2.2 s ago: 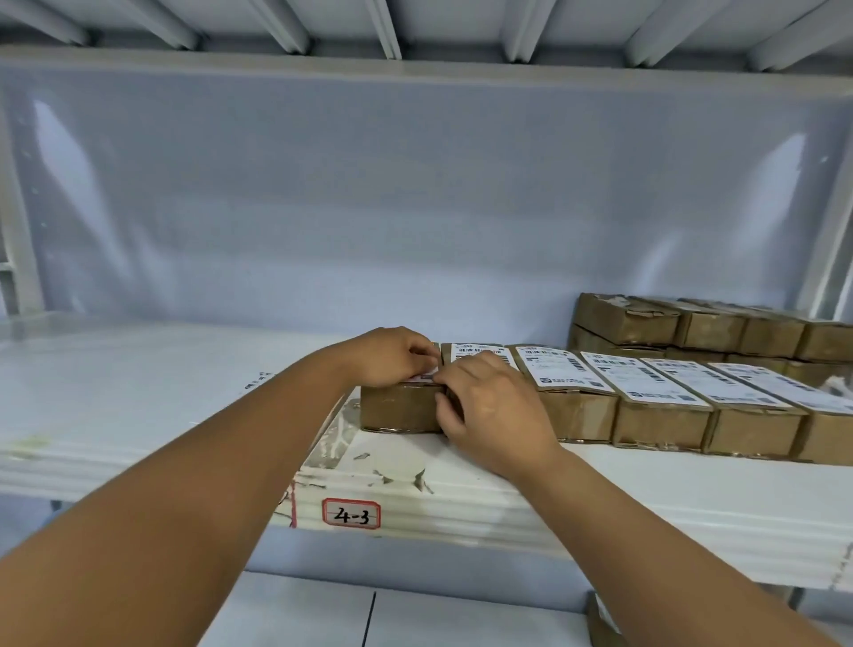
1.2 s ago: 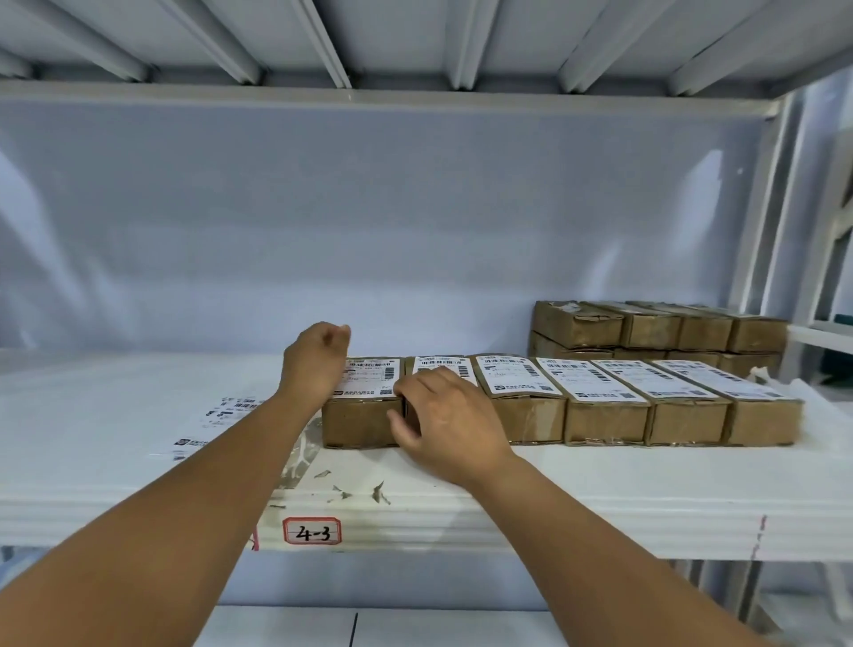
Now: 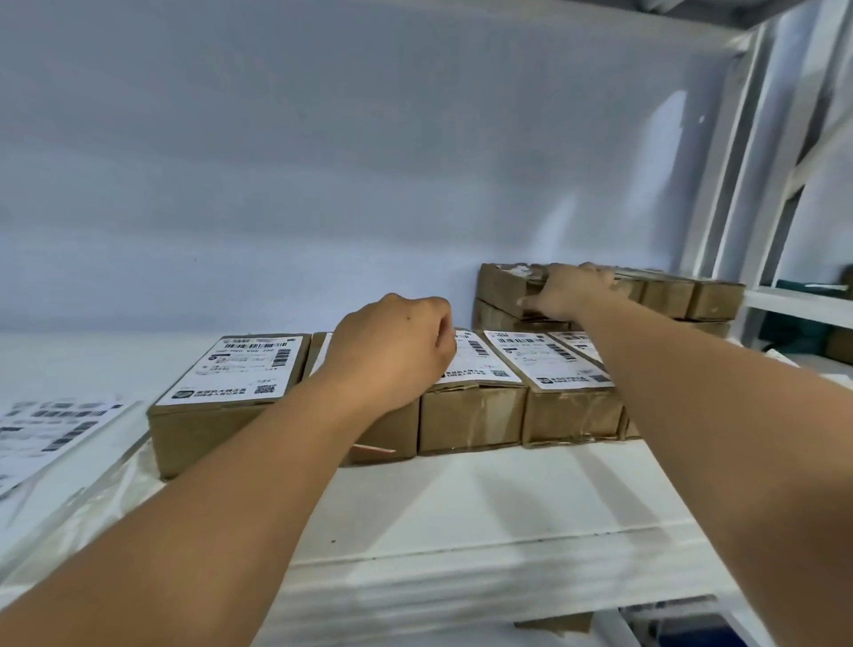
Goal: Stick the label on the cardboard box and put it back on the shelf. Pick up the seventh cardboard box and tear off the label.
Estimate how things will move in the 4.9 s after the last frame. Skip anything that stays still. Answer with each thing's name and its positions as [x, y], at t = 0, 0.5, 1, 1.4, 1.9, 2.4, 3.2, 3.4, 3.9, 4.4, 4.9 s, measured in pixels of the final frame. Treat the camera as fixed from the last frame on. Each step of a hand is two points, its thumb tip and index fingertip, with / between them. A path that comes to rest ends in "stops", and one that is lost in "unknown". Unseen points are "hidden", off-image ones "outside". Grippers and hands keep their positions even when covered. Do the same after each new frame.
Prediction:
cardboard box with torn white label residue: [512, 288] [507, 288] [483, 250] [448, 286] [353, 332] [252, 314] [87, 353] [77, 358] [119, 422] [96, 429] [88, 432]
row of six labelled cardboard boxes: [507, 390] [507, 390] [507, 390] [507, 390] [523, 392] [554, 385] stops
white shipping label: [47, 434] [47, 434] [47, 434] [47, 434] [47, 434] [47, 434] [47, 434] [47, 434] [47, 434] [80, 411] [115, 411]
left hand: [444, 318]/[444, 330] [445, 320]/[444, 332] [443, 276]/[446, 267] [359, 391]/[383, 381] [236, 400]/[209, 364] [250, 445]/[245, 345] [105, 353]/[109, 325] [89, 371]/[103, 334] [110, 412]/[153, 373] [47, 473]/[24, 490] outside
right hand: [515, 303]/[549, 279] [499, 300]/[535, 271] [485, 271]/[505, 237] [413, 347]/[454, 286] [323, 364]/[372, 309] [241, 353]/[296, 298] [175, 387]/[174, 321] [172, 391]/[152, 327] [198, 410]/[210, 385] [217, 416]/[208, 371] [219, 428]/[206, 384]

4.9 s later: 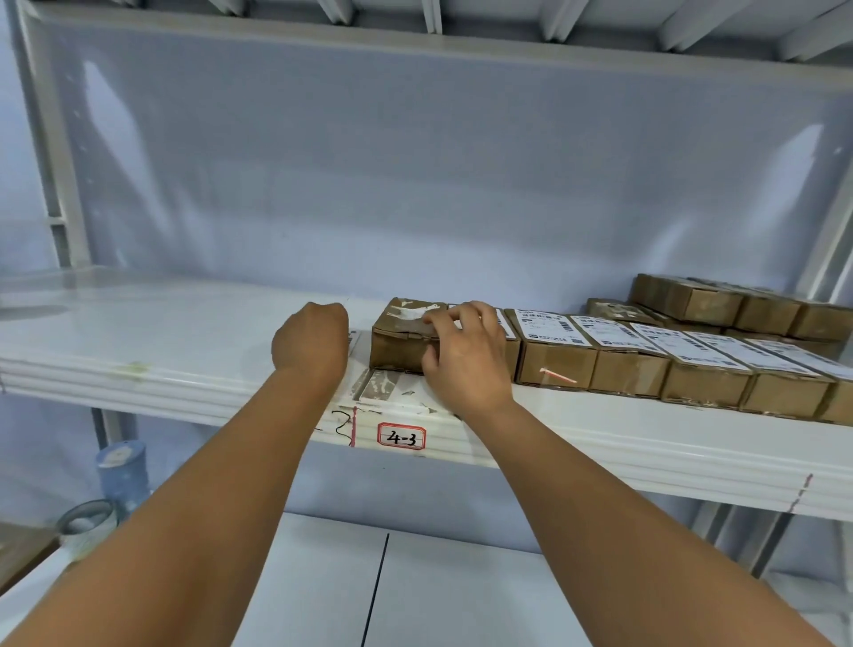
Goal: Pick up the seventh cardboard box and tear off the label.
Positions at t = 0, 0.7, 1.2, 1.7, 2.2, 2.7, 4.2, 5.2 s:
white shipping label: [350, 339] [478, 297] [480, 370] [477, 308] [486, 318] [490, 339] [516, 325] [522, 263]
translucent label backing paper: hidden hidden hidden hidden hidden hidden [507, 359] [298, 282]
left hand: [311, 336]/[320, 325] [453, 325]/[453, 313] [443, 307]/[457, 307] [472, 301]/[487, 293] [483, 305]/[480, 268] [499, 303]/[494, 270] [495, 318]/[503, 320] [294, 285]/[291, 283]
right hand: [435, 350]/[430, 324] [484, 299]/[475, 289] [494, 347]/[481, 331] [487, 310]/[484, 296] [505, 316]/[502, 297] [516, 313]/[512, 301] [564, 304]/[567, 293] [598, 292]/[607, 265]

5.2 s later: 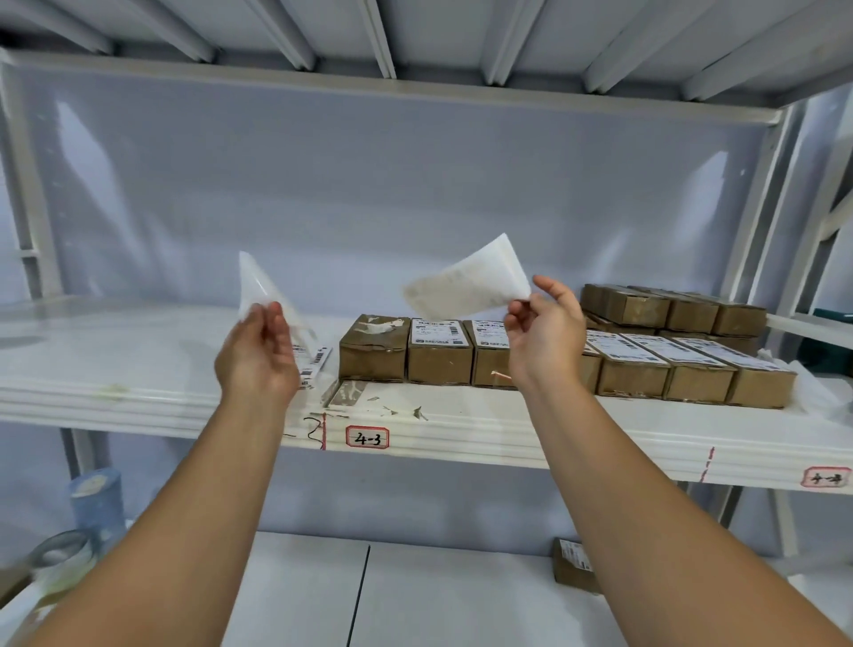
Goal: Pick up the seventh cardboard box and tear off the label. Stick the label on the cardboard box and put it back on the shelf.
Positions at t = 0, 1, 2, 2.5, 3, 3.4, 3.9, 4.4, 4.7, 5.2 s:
white shipping label: [471, 280] [311, 314] [401, 347] [377, 286] [375, 283] [385, 285] [389, 293] [382, 287] [383, 298] [377, 309]
translucent label backing paper: [269, 304] [214, 353] stops
left hand: [266, 307]/[262, 305] [188, 340]/[158, 319] [390, 339]/[400, 332] [349, 286]/[353, 271] [338, 278]/[322, 259] [354, 291]/[353, 303] [384, 351]/[369, 303] [387, 340]/[362, 293] [386, 343]/[355, 285] [385, 343]/[366, 301]
right hand: [529, 303]/[533, 280] [370, 307]/[357, 294] [417, 307]/[400, 287] [408, 296]/[408, 275] [409, 297]/[409, 289] [414, 298]/[403, 295] [418, 300]/[407, 297] [412, 296]/[401, 292] [406, 305]/[402, 302] [401, 309]/[397, 309]

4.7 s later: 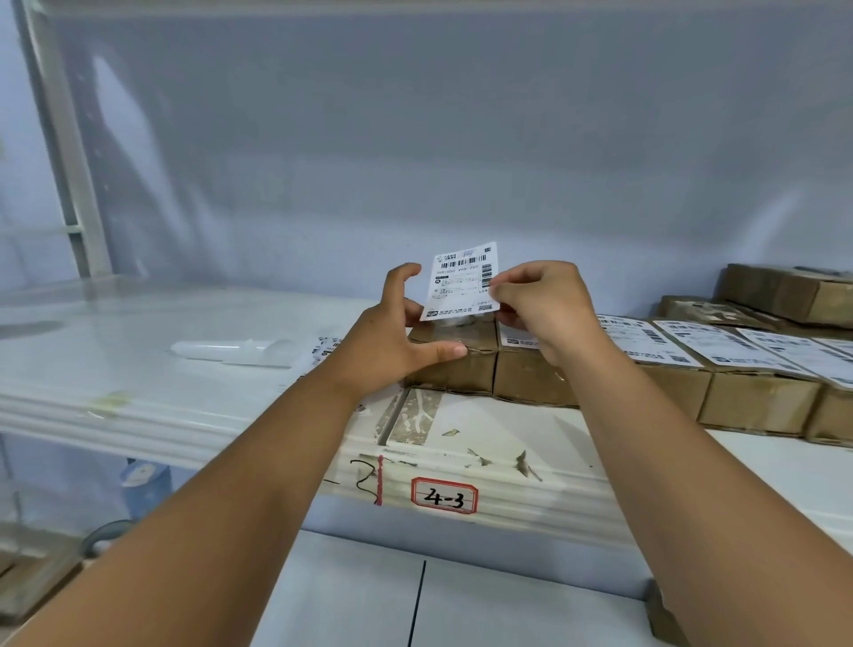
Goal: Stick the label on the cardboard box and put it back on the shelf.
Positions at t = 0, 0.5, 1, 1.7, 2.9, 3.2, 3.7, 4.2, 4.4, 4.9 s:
white shipping label: [461, 282] [454, 297] [452, 299] [455, 305] [452, 311] [453, 310] [452, 315] [451, 312] [451, 309] [454, 304]
left hand: [467, 347]/[423, 262] [466, 345]/[438, 284] [467, 345]/[439, 283] [463, 347]/[443, 315] [462, 347]/[444, 315] [462, 348]/[444, 319] [462, 349]/[444, 322] [445, 319]/[439, 332] stops
right hand: [493, 292]/[488, 286] [486, 297]/[482, 297] [485, 300]/[480, 299] [485, 301]/[479, 300] [486, 306]/[472, 305] [483, 304]/[469, 302] [480, 307]/[468, 305] [471, 315]/[460, 308] [473, 317]/[462, 308] [483, 317]/[476, 312]

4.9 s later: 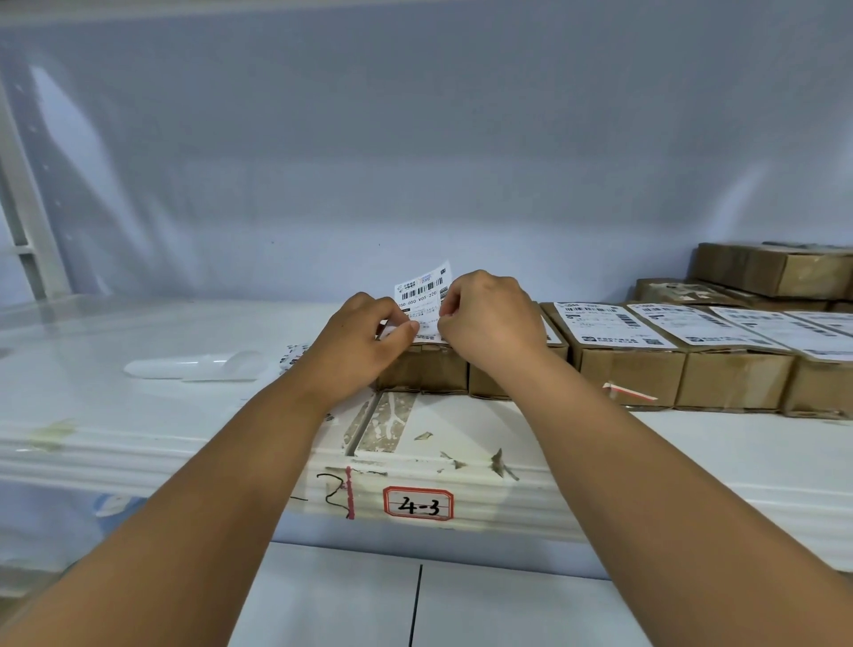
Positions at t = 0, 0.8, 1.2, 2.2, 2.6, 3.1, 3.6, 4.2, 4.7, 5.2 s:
brown taped cardboard box: [768, 269] [768, 269] [768, 269] [768, 269] [768, 269] [768, 269] [768, 269] [768, 269] [743, 263] [731, 268]
white shipping label: [422, 302] [424, 313] [426, 316] [425, 310] [423, 314] [440, 333] [436, 320] [428, 320] stops
left hand: [414, 320]/[411, 327] [406, 318]/[419, 306] [410, 318]/[424, 306] [439, 329]/[436, 354] [436, 330]/[443, 346] [418, 317]/[412, 342] [431, 321]/[421, 337] [600, 280]/[601, 259] [705, 306]/[692, 317] [700, 308]/[696, 326]
right hand: [454, 312]/[447, 308] [462, 312]/[449, 298] [459, 312]/[454, 298] [449, 318]/[448, 305] [458, 310]/[460, 318] [420, 312]/[384, 318] [449, 299]/[434, 300] [663, 288]/[637, 278] [762, 275]/[779, 232] [757, 277]/[774, 251]

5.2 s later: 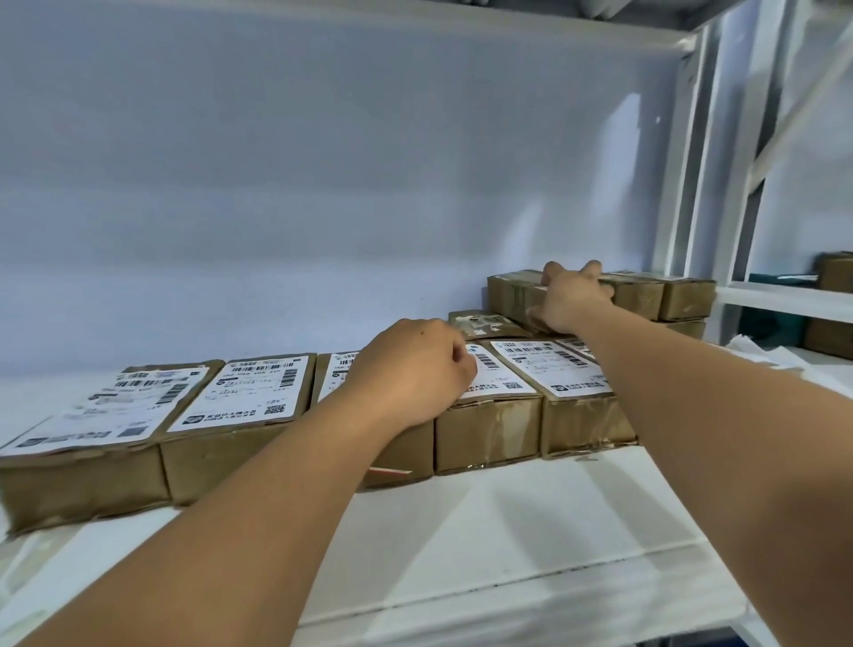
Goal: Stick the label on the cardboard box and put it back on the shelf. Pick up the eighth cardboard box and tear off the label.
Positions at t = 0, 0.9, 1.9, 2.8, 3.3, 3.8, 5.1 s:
brown taped cardboard box: [522, 297] [413, 275] [176, 342] [184, 341] [163, 349] [149, 354] [149, 354]
white shipping label: outside outside [40, 459] [62, 452] outside [202, 323] [366, 347]
left hand: [465, 349]/[467, 368] [330, 319]/[339, 284] outside outside outside outside/[49, 372] [284, 451]/[306, 456]
right hand: [539, 305]/[550, 280] [388, 284]/[456, 239] outside/[122, 343] outside/[107, 331] outside [132, 391]/[99, 336] [398, 379]/[382, 392]

